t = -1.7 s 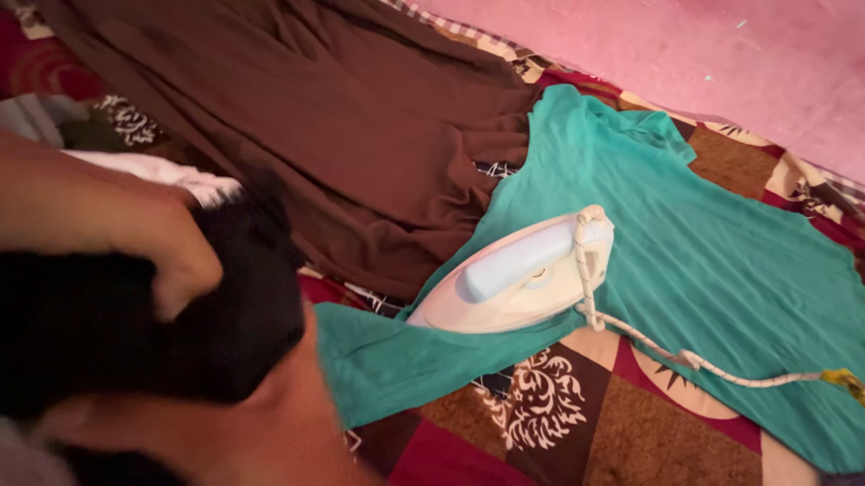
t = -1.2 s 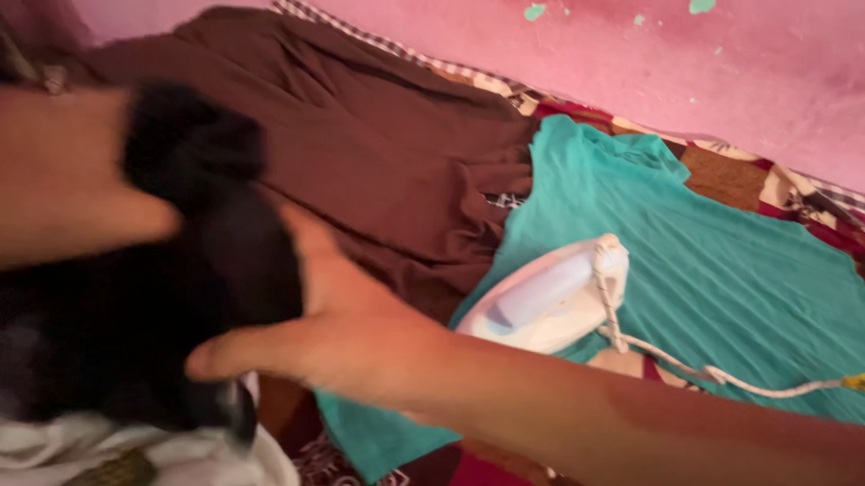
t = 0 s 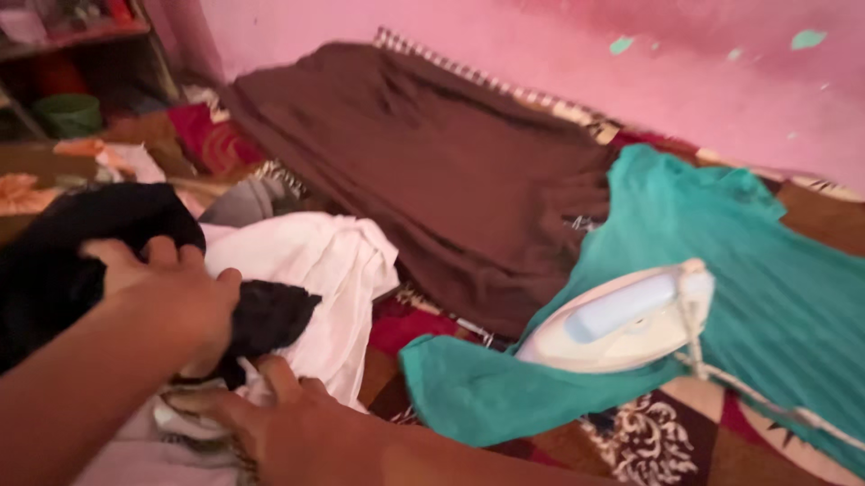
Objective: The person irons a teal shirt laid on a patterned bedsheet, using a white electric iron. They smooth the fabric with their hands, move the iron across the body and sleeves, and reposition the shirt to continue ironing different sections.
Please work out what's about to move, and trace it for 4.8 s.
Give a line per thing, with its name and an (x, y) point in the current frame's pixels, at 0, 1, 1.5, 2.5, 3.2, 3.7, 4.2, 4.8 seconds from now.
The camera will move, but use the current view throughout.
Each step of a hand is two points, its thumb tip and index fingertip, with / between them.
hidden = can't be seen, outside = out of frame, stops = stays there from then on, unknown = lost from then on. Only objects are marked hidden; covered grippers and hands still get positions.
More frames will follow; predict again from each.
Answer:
white electric iron: (622, 321) (622, 321) (576, 321) (538, 385) (550, 376) (553, 379) (553, 393) (562, 389)
black garment: (128, 263) (282, 281) stops
teal shirt: (723, 270) (723, 270) (737, 256) (706, 285) stops
white cloth with gold border: (182, 439) (345, 461) stops
left hand: (186, 355)/(215, 282) (453, 329)/(378, 314) (394, 399)/(361, 398) outside/(377, 405) outside/(361, 401) outside/(368, 401) outside/(404, 367) outside/(399, 371)
right hand: (227, 473)/(163, 396) (577, 352)/(542, 272) (575, 330)/(561, 276) (543, 412)/(515, 346) (552, 404)/(521, 341) (559, 401)/(518, 336) (557, 427)/(524, 356) (567, 422)/(530, 354)

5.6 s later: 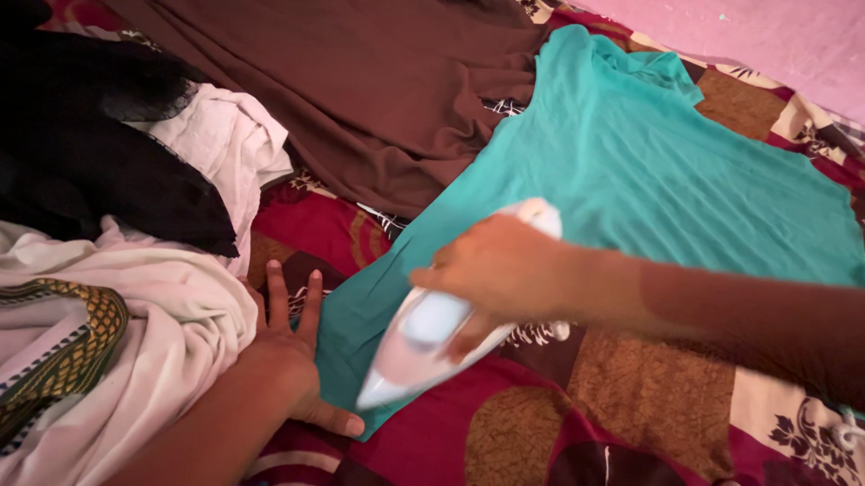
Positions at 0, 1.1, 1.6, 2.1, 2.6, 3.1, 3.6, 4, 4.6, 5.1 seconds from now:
white electric iron: (446, 317) (467, 246) (463, 226) (464, 234) (417, 328) (412, 341) (397, 395) (406, 404) (478, 283) (476, 284)
teal shirt: (615, 169) (615, 169) (615, 169) (615, 169) (639, 194) (645, 192) (651, 198) (652, 191) (637, 174) (642, 175)
left hand: (347, 448)/(315, 275) (352, 447)/(297, 273) (356, 445)/(297, 273) (361, 446)/(298, 278) (308, 351)/(302, 304) (295, 349)/(287, 324) (278, 335)/(280, 323) (281, 327)/(286, 315) (315, 337)/(302, 343) (324, 306)/(306, 336)
right hand: (462, 364)/(427, 292) (463, 278)/(456, 208) (456, 256)/(449, 183) (464, 262)/(443, 191) (404, 362)/(419, 282) (397, 386)/(419, 303) (393, 437)/(406, 347) (410, 470)/(408, 378) (453, 299)/(484, 234) (449, 302)/(487, 240)

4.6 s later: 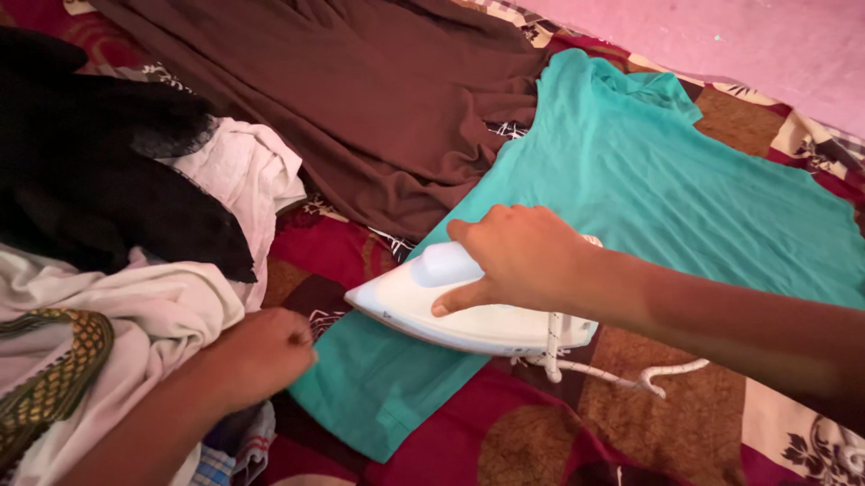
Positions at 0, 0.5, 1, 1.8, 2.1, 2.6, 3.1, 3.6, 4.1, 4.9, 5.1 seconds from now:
white electric iron: (466, 300) (465, 301) (436, 326) (474, 280) (446, 359) (428, 364) (418, 381) (395, 402) (424, 362) (443, 316) (473, 275)
left hand: (312, 355)/(299, 362) (320, 325)/(303, 355) (296, 358)/(288, 351) (287, 370)/(280, 375) (297, 364)/(287, 368) (298, 364)/(283, 370) (290, 369)/(275, 376) (281, 372)/(271, 376) (285, 367)/(272, 375) (291, 366)/(281, 371) (290, 367)/(279, 369)
right hand: (441, 317)/(473, 251) (438, 320)/(476, 257) (419, 355)/(451, 281) (430, 282)/(473, 227) (439, 397)/(461, 319) (430, 415)/(432, 333) (435, 437)/(425, 350) (421, 459)/(396, 374) (443, 408)/(411, 334) (458, 357)/(432, 290) (483, 318)/(456, 251)

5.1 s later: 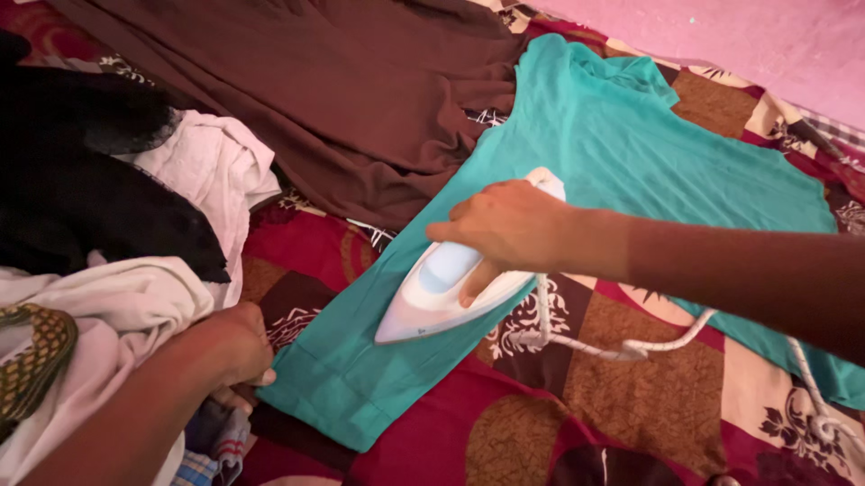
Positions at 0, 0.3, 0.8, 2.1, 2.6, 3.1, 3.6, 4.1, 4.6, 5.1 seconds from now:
white electric iron: (459, 270) (384, 330) (395, 286) (365, 311) (439, 227) (387, 306) (362, 325) (397, 264) (361, 370) (437, 296)
teal shirt: (595, 173) (595, 180) (589, 172) (597, 179) (601, 150) (598, 181) (587, 174) (589, 179) (586, 187) (607, 145)
left hand: (273, 372)/(262, 375) (275, 371)/(271, 357) (268, 372)/(267, 363) (267, 363)/(267, 354) (270, 364)/(264, 352) (270, 373)/(266, 347) (272, 334)/(268, 347) (268, 341)/(265, 350) (312, 322)/(253, 369) (274, 284)/(259, 350)
right hand: (471, 314)/(441, 246) (402, 374)/(368, 303) (409, 330)/(374, 259) (374, 354)/(330, 280) (442, 262)/(421, 195) (407, 346)/(370, 278) (371, 372)/(350, 294) (389, 302)/(377, 227) (356, 424)/(358, 326) (399, 310)/(442, 245)

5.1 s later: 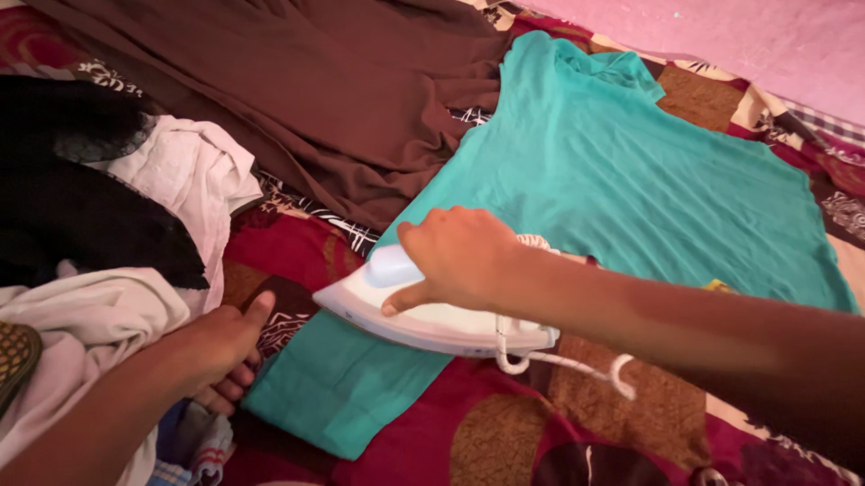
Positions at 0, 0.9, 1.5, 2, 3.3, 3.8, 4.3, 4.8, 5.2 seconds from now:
white electric iron: (426, 304) (533, 265) (519, 220) (467, 290) (468, 282) (455, 294) (400, 339) (399, 280) (433, 255)
left hand: (266, 296)/(254, 362) (336, 221)/(332, 205) (407, 288)/(391, 233) (376, 280)/(380, 234) (356, 286)/(362, 239) (348, 298)/(344, 245) (312, 301)/(304, 247) (303, 291)/(291, 243) (284, 293)/(287, 247)
right hand: (389, 320)/(430, 253) (476, 250)/(519, 215) (492, 222)/(527, 189) (477, 326)/(467, 274) (482, 334)/(452, 267) (464, 339)/(429, 278) (413, 387)/(384, 317) (406, 325)/(385, 264) (437, 291)/(408, 234)

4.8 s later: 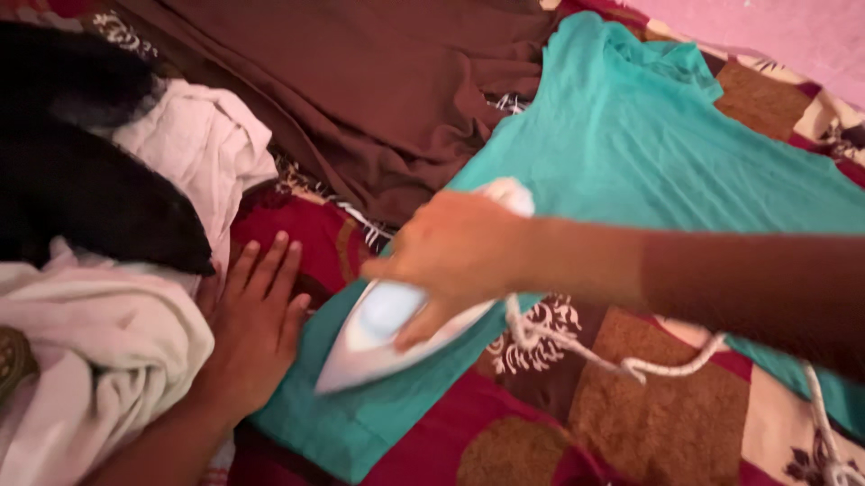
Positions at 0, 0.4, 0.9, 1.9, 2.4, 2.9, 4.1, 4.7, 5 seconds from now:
white electric iron: (408, 300) (449, 273) (366, 339) (464, 237) (386, 290) (362, 350) (489, 288) (476, 346) (733, 312)
left hand: (302, 296)/(294, 242) (283, 296)/(290, 246) (260, 280)/(276, 251) (251, 282)/(270, 249) (251, 277)/(272, 251) (253, 272)/(274, 246) (259, 277)/(284, 254) (307, 250)/(325, 223) (445, 250)/(460, 202)
right hand: (410, 353)/(394, 279) (449, 315)/(423, 245) (370, 387)/(356, 307) (458, 277)/(442, 205) (394, 330)/(359, 259) (370, 404)/(356, 318) (493, 340)/(456, 264) (495, 393)/(493, 297) (681, 299)/(707, 269)

